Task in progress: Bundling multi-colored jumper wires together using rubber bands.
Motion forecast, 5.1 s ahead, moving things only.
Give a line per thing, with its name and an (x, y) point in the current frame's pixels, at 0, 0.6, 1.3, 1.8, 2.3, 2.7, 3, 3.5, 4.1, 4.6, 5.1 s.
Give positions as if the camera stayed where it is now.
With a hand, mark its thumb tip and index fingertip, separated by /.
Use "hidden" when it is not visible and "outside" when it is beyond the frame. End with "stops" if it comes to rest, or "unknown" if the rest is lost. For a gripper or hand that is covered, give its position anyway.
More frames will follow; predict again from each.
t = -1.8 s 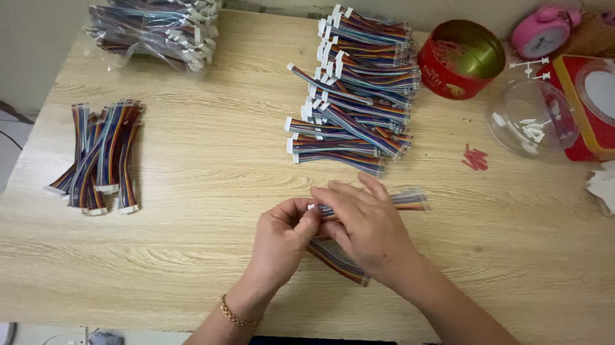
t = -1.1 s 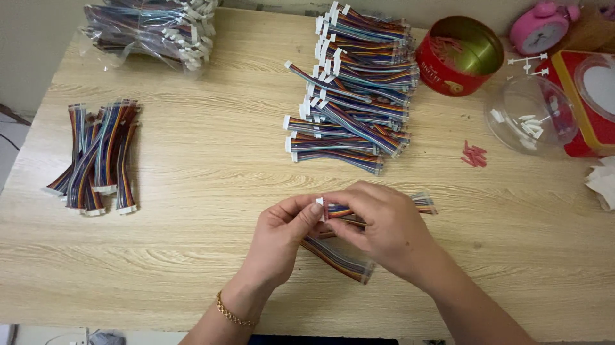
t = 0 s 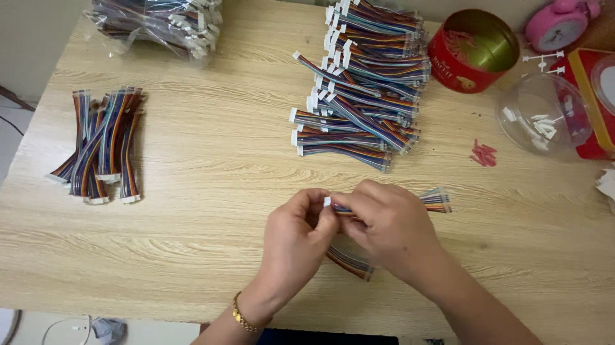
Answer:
multicolored ribbon cable with white connector: (388, 204) (390, 204) (402, 204) (390, 207) (392, 210) (400, 210) (395, 210) (390, 210) (391, 207) (386, 210) (307, 159)
multicolored ribbon cable with white connector: (338, 256) (338, 256) (338, 256) (338, 256) (338, 256) (338, 256) (338, 256) (338, 256) (338, 256) (338, 256) (325, 248)
small red plastic clip: hidden (338, 203) (341, 208) (340, 211) (339, 213) hidden hidden hidden (342, 205) (311, 198) (283, 190)
left hand: (330, 208)/(330, 202) (331, 208)/(338, 199) (328, 207)/(338, 202) (335, 206)/(340, 199) (329, 210)/(338, 202) (332, 210)/(340, 206) (339, 213)/(341, 214) (334, 212)/(340, 211) (321, 201)/(337, 197) (330, 211)/(337, 206) (251, 177)/(257, 173)
right hand: (345, 224)/(338, 199) (343, 224)/(338, 195) (342, 228)/(340, 201) (342, 227)/(340, 198) (342, 229)/(338, 199) (346, 230)/(344, 205) (346, 233)/(342, 211) (344, 232)/(335, 203) (345, 224)/(343, 196) (335, 230)/(335, 202) (322, 250)/(328, 238)

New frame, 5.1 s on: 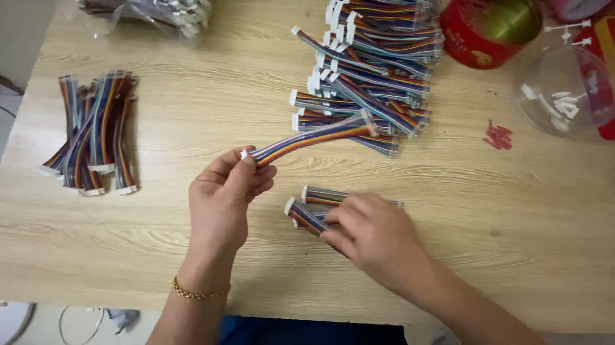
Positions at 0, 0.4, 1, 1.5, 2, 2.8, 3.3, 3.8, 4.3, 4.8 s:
multicolored ribbon cable with white connector: (309, 138) (320, 152) (368, 179) (383, 184) (369, 184) (383, 201) (379, 200) (365, 196) (362, 188) (338, 187)
multicolored ribbon cable with white connector: (327, 232) (326, 222) (378, 199) (397, 198) (394, 217) (395, 208) (395, 209) (394, 207) (394, 202) (469, 187)
small red plastic clip: (283, 172) (261, 166) hidden hidden (320, 191) hidden hidden (335, 208) hidden hidden
left hand: (249, 157)/(256, 154) (256, 165)/(263, 160) (311, 188)/(318, 179) (327, 199)/(334, 193) (318, 194)/(324, 189) (332, 214)/(339, 208) (335, 215)/(341, 210) (325, 207)/(333, 205) (328, 204)/(338, 198) (307, 99)/(307, 90)
right hand: (325, 234)/(330, 222) (307, 224)/(321, 213) (340, 201)/(346, 196) (341, 199)/(362, 192) (354, 218)/(343, 219) (350, 215)/(361, 212) (348, 214)/(355, 210) (346, 214)/(362, 211) (348, 207)/(354, 203) (420, 182)/(436, 172)

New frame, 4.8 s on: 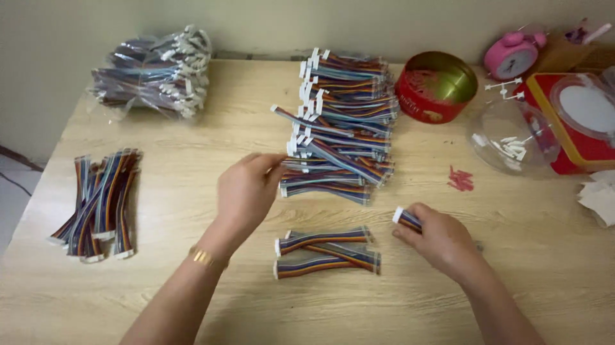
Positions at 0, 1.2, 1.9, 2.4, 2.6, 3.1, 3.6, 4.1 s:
multicolored ribbon cable with white connector: (437, 231) (440, 244) stops
multicolored ribbon cable with white connector: (313, 127) (294, 137) (333, 205) (336, 205) (338, 209) (339, 219) (353, 234) (356, 240)
left hand: (284, 166)/(283, 159) (258, 159)/(259, 149) (283, 221)/(288, 206) (285, 224)/(291, 214) (288, 225)/(293, 215) (291, 228)/(296, 218) (301, 237)/(296, 223) (302, 238)/(296, 220)
right hand: (394, 230)/(407, 219) (447, 176)/(454, 178) (347, 231)/(338, 218) (315, 244)/(317, 243) (316, 242)/(308, 215) (310, 243)/(305, 216) (310, 254)/(301, 230) (313, 255)/(303, 228)

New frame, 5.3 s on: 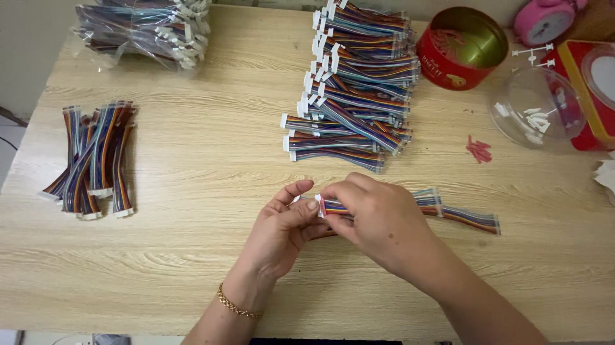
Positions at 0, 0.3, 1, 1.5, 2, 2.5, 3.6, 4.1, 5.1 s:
multicolored ribbon cable with white connector: (380, 204) (380, 204) (377, 204) (370, 206) (371, 206) (376, 210) (378, 212) (378, 213) (295, 157)
left hand: (310, 201)/(310, 184) (310, 199)/(310, 184) (322, 204)/(309, 179) (319, 203)/(305, 181) (313, 198)/(306, 182) (314, 200)/(308, 181) (321, 206)/(311, 182) (318, 209)/(317, 189) (233, 181)/(226, 168)

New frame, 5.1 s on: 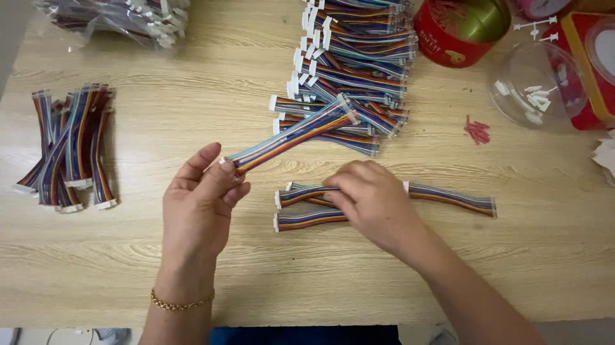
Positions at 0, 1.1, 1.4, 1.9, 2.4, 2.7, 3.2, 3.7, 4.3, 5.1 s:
multicolored ribbon cable with white connector: (450, 197) (461, 226) (378, 212) (376, 207) (376, 210) (378, 211) (378, 214) (380, 218) stops
multicolored ribbon cable with white connector: (290, 137) (354, 176) (369, 186) (355, 193) (356, 197) (356, 200) (359, 207) (361, 215) stops
left hand: (223, 163)/(215, 149) (293, 187)/(290, 172) (309, 198)/(310, 185) (313, 207)/(313, 194) (316, 215)/(317, 203) (316, 217)/(318, 205) (322, 225)/(326, 213) (312, 222)/(318, 210) (317, 222)/(322, 211) (314, 218)/(320, 206)
right hand: (326, 197)/(329, 186) (422, 219)/(421, 221) (341, 219)/(353, 213) (333, 212)/(349, 209) (333, 220)/(350, 219) (330, 221)/(348, 219) (335, 228)/(353, 228) (334, 226)/(353, 228) stops

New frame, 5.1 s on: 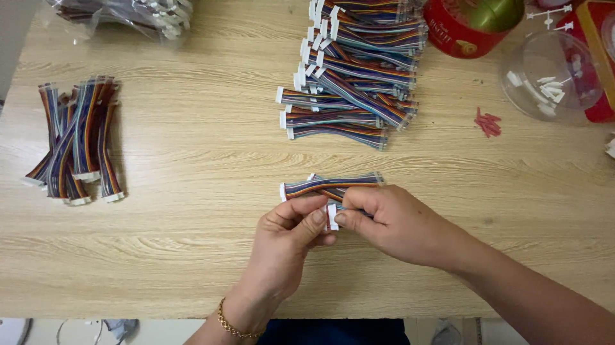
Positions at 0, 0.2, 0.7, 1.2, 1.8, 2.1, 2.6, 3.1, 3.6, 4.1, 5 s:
multicolored ribbon cable with white connector: (384, 213) (385, 212) (432, 185) (468, 189) (468, 180) (478, 180) stops
multicolored ribbon cable with white connector: (365, 213) (364, 213) (362, 204) (348, 196) stops
multicolored ribbon cable with white connector: (362, 99) (362, 99) (362, 99) (362, 99) (359, 101) (365, 108) (353, 142) (345, 159) (351, 147) (366, 168) (375, 176)
small red plastic clip: hidden hidden hidden hidden hidden hidden hidden (496, 104) (361, 190) hidden hidden
left hand: (321, 214)/(326, 202) (322, 211)/(325, 200) (310, 200)/(315, 183) (318, 99)/(314, 91) (333, 75)/(314, 73) (332, 79)/(322, 74) (310, 133)/(306, 121) (303, 172)/(307, 163) (300, 179)/(304, 161) (312, 185)/(311, 163) (307, 178)/(307, 159)
right hand: (339, 219)/(359, 224) (338, 216)/(357, 222) (381, 179)/(393, 188) (427, 184)/(426, 182) (450, 166)/(449, 158) (488, 136)/(494, 132) (477, 123)/(482, 124) (493, 119)/(490, 118) (382, 198)/(373, 193) (320, 198)/(312, 155) (441, 175)/(433, 187)

